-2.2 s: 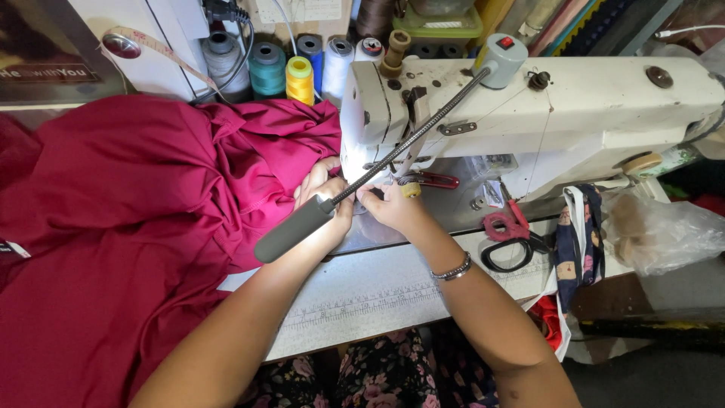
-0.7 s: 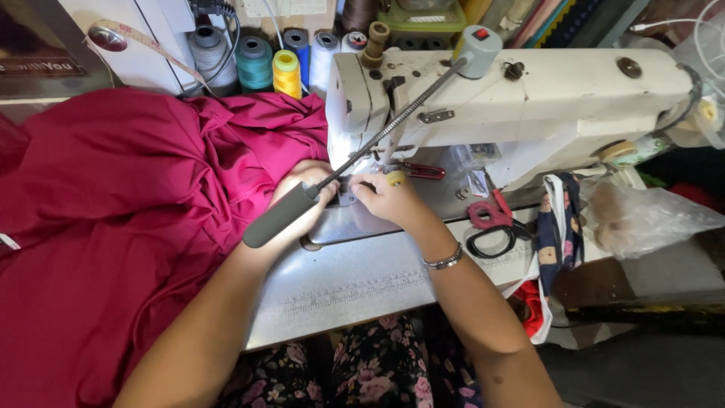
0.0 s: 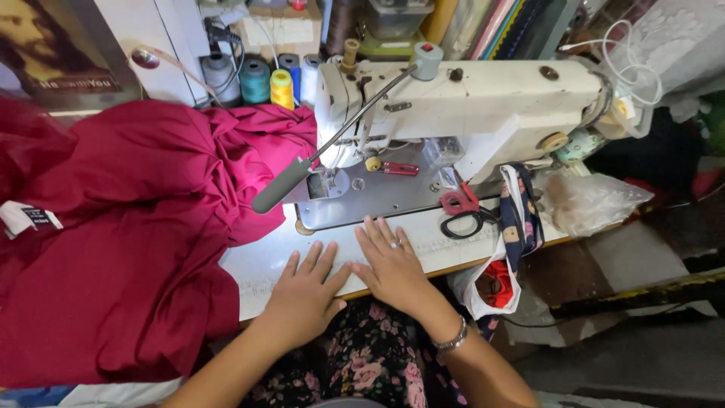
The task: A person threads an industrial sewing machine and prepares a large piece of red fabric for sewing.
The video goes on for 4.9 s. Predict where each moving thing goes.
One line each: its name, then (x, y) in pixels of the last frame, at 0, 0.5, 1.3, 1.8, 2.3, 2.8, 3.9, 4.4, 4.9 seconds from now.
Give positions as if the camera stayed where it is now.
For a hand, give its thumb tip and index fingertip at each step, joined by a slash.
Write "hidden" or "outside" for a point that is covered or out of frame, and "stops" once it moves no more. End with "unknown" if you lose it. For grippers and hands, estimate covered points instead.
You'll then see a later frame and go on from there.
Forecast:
thin sewing thread: (332, 179) (329, 183) (368, 288) (367, 254) (355, 224) (345, 193) (346, 196) (343, 193) (345, 177)
left hand: (343, 301)/(351, 264) (330, 192)/(327, 197) (347, 303)/(364, 300) (339, 234)/(347, 235) (336, 199)/(344, 202) (346, 206)/(344, 195) (344, 195)/(344, 192) (330, 192)/(326, 192) (325, 186)/(322, 190)
right hand: (351, 265)/(358, 227) (362, 264)/(361, 239) (388, 251)/(383, 255) (387, 250)/(379, 254) (385, 240)/(375, 237) (356, 194)/(349, 184) (350, 186)/(351, 198) (351, 185)/(346, 190) (357, 178)/(369, 175)

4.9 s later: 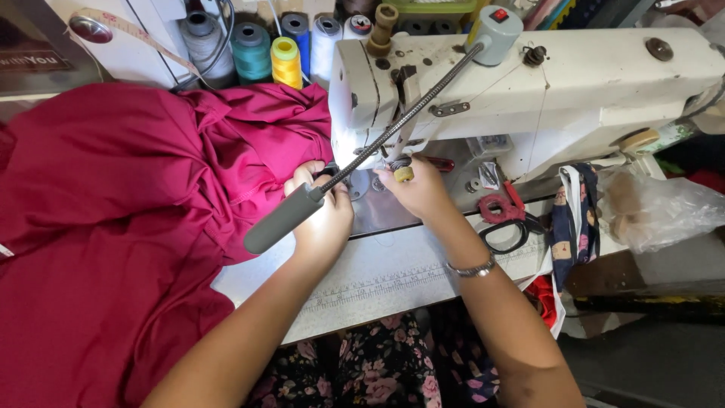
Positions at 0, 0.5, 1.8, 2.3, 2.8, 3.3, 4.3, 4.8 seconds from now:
right hand: (377, 176)/(391, 170) (343, 180)/(357, 159) (343, 168)/(352, 166) (342, 169)/(353, 161) (342, 168)/(351, 162) (348, 174)/(352, 169) (336, 173)/(347, 175) (335, 174)/(361, 157)

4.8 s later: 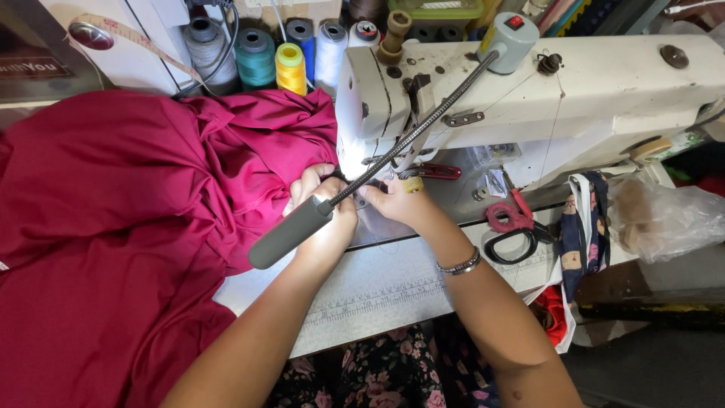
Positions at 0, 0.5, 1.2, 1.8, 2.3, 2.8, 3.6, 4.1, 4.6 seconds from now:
thin sewing thread: (358, 189) (356, 189) (355, 188) (358, 186) (361, 186) (360, 185) (358, 187) (371, 183) (383, 184)
left hand: (344, 196)/(346, 198) (346, 195)/(346, 197) (347, 194)/(345, 194) (344, 190)/(342, 194) (346, 189)/(343, 195) (347, 191)/(343, 193) (346, 189)/(345, 192) (333, 186)/(346, 192) (326, 180)/(338, 174)
right hand: (339, 182)/(365, 164) (349, 187)/(350, 183) (351, 188)/(355, 186) (349, 177)/(362, 157) (352, 177)/(371, 146) (358, 178)/(372, 148) (354, 182)/(360, 172) (379, 173)/(393, 155) (431, 164)/(433, 171)

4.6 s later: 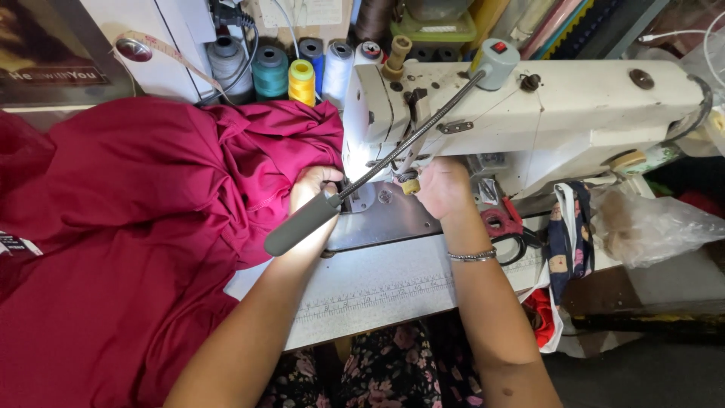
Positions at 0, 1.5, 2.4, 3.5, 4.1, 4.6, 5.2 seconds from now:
clear plastic container with white cable: (708, 113) (708, 113) (711, 107) outside outside outside hidden
sewing machine handwheel: (693, 108) (693, 108) (693, 108) (693, 108) (693, 108) (676, 107) (698, 99)
thin sewing thread: (385, 190) (351, 216) (337, 223) (345, 222) hidden hidden (345, 239)
left hand: (332, 184)/(344, 180) (345, 217)/(343, 224) (328, 228)/(333, 232) (339, 219)/(343, 224) (346, 227)/(347, 223) (336, 230)/(333, 226) (342, 214)/(345, 203)
right hand: (430, 173)/(432, 179) (569, 217)/(554, 204) (680, 147)/(685, 143) outside outside (687, 89)/(701, 82) (709, 100)/(699, 104)

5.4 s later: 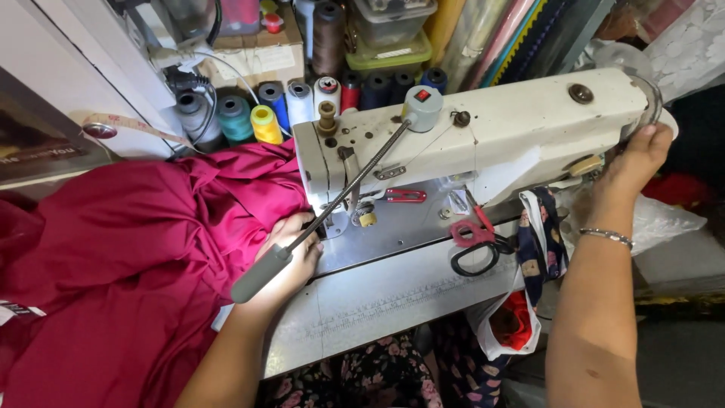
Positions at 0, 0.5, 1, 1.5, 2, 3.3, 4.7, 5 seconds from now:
thin sewing thread: (318, 272) (319, 270) (317, 267) (320, 268) (321, 267) (352, 226) (349, 227) (404, 232)
left hand: (317, 243)/(313, 218) (313, 243)/(313, 228) (312, 241)/(313, 230) (313, 243)/(314, 234) (314, 253)/(318, 260) (295, 247)/(307, 219) (329, 260)/(336, 239) (330, 260)/(339, 241)
right hand: (649, 126)/(644, 131) (635, 75)/(630, 84) (666, 71)/(655, 82) (670, 107)/(668, 105) (640, 136)/(632, 139) (345, 233)/(346, 232) (349, 248)/(347, 245) (460, 227)/(497, 202)

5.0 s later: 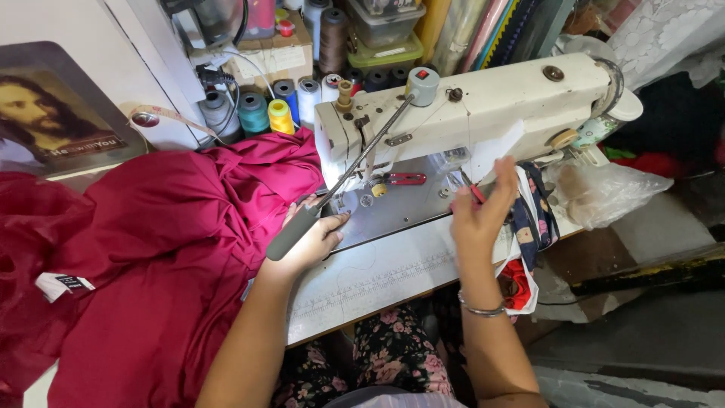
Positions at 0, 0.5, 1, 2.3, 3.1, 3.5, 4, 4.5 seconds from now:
red fabric garment: (153, 261) (153, 261) (153, 261) (153, 261) (153, 261) (138, 260) (175, 280) (209, 307)
thin sewing thread: (408, 206) (420, 225) (346, 208) (351, 196) hidden hidden hidden hidden
left hand: (343, 232)/(350, 217) (341, 231)/(349, 216) (346, 261)/(359, 239) (332, 245)/(306, 221) (323, 260)/(308, 244) (217, 285)/(223, 281) (98, 400)/(90, 399) outside
right hand: (458, 188)/(489, 163) (492, 235)/(482, 233) (435, 265)/(433, 247) (360, 216)/(356, 198) (383, 239)/(375, 220) (377, 299)/(367, 277) (285, 320)/(258, 262) (354, 368)/(321, 367)

